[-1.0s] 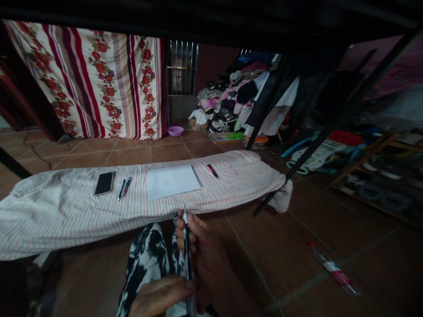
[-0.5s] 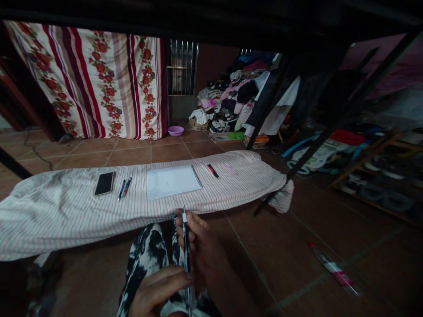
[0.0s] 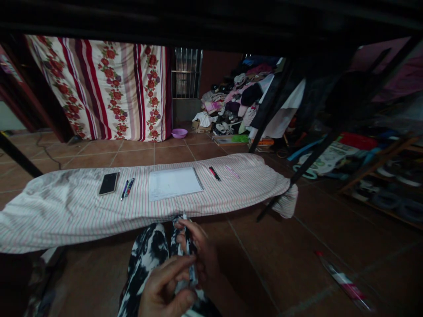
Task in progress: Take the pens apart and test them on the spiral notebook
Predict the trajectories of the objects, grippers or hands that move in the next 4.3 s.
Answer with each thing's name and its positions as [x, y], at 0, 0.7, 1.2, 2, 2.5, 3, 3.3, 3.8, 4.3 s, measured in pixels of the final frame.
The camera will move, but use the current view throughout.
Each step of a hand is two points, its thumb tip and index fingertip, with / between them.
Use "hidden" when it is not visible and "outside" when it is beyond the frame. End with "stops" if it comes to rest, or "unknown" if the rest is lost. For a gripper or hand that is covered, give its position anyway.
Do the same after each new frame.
black pen with silver tip: [189, 248] [193, 197] [194, 185] stops
left hand: [192, 299]/[193, 259] [178, 203]/[182, 197] [178, 196]/[181, 193] stops

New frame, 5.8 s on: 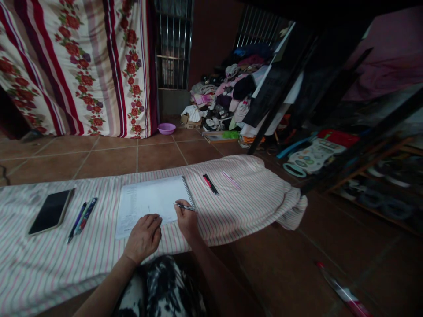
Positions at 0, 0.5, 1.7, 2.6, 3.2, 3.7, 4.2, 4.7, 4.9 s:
black pen with silver tip: [185, 207] [183, 202] [207, 185] [238, 176] [233, 177] stops
left hand: [158, 228]/[164, 220] [157, 229]/[163, 220] [156, 229]/[160, 224] [157, 228]/[161, 225] [157, 229]/[161, 224] [158, 228]/[161, 224] [158, 228]/[160, 227] [154, 227]/[157, 226] [127, 220]/[132, 213]
right hand: [177, 206]/[176, 204] [174, 206]/[174, 209] [199, 194]/[200, 193] [241, 184]/[242, 183] [238, 183]/[238, 183] [238, 183]/[237, 183] [184, 189]/[180, 185] [165, 211]/[159, 210] [164, 211]/[159, 210]

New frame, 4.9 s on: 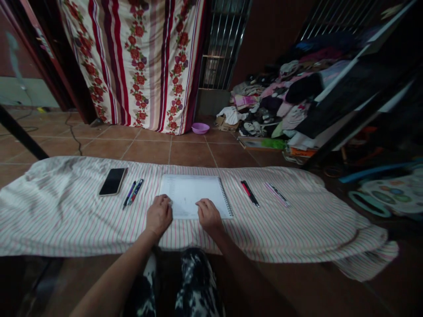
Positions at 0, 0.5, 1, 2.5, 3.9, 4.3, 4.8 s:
purple pen with black grip: [130, 194] [130, 192] [128, 193] [186, 191] [176, 190] [184, 196] [182, 196]
left hand: [168, 206]/[172, 202] [128, 202]/[125, 196] [127, 202]/[124, 197] [186, 199]/[184, 196] [179, 191]/[179, 187] [182, 198]/[181, 197] [180, 199]/[181, 197]
right hand: [201, 208]/[195, 205] [201, 209]/[195, 206] [197, 199]/[195, 200] [189, 185]/[188, 189] [192, 184]/[190, 186] [192, 189]/[190, 189] [188, 189]/[188, 193]

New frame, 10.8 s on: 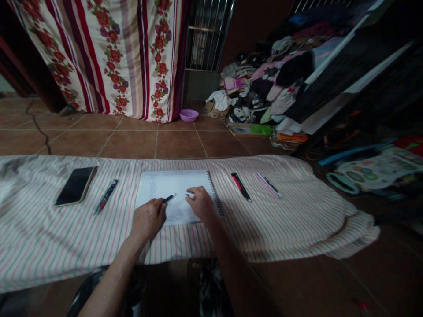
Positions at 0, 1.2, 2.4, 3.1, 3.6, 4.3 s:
purple pen with black grip: [166, 201] [164, 195] [153, 194] [157, 196] [157, 196] [159, 193]
left hand: [164, 204]/[163, 204] [164, 199]/[161, 191] [151, 194]/[153, 193] [153, 196]/[155, 195] [153, 196]/[155, 195] [156, 195]/[156, 191]
right hand: [189, 197]/[187, 192] [173, 195]/[170, 193] [185, 194]/[181, 190] [175, 198]/[174, 197] [175, 198]/[174, 199] [172, 188]/[171, 196]

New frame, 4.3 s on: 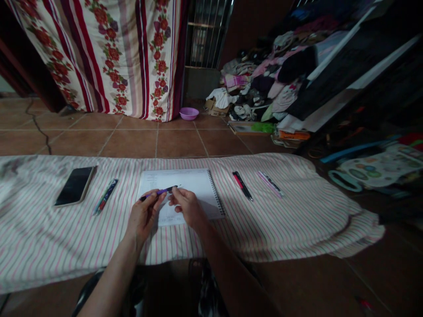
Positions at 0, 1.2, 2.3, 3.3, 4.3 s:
purple pen with black grip: [159, 193] [169, 197] [166, 198] stops
left hand: [156, 195]/[157, 191] [169, 199]/[170, 202] unknown
right hand: [173, 187]/[171, 195] [172, 188]/[170, 194] [168, 192]/[171, 197] stops

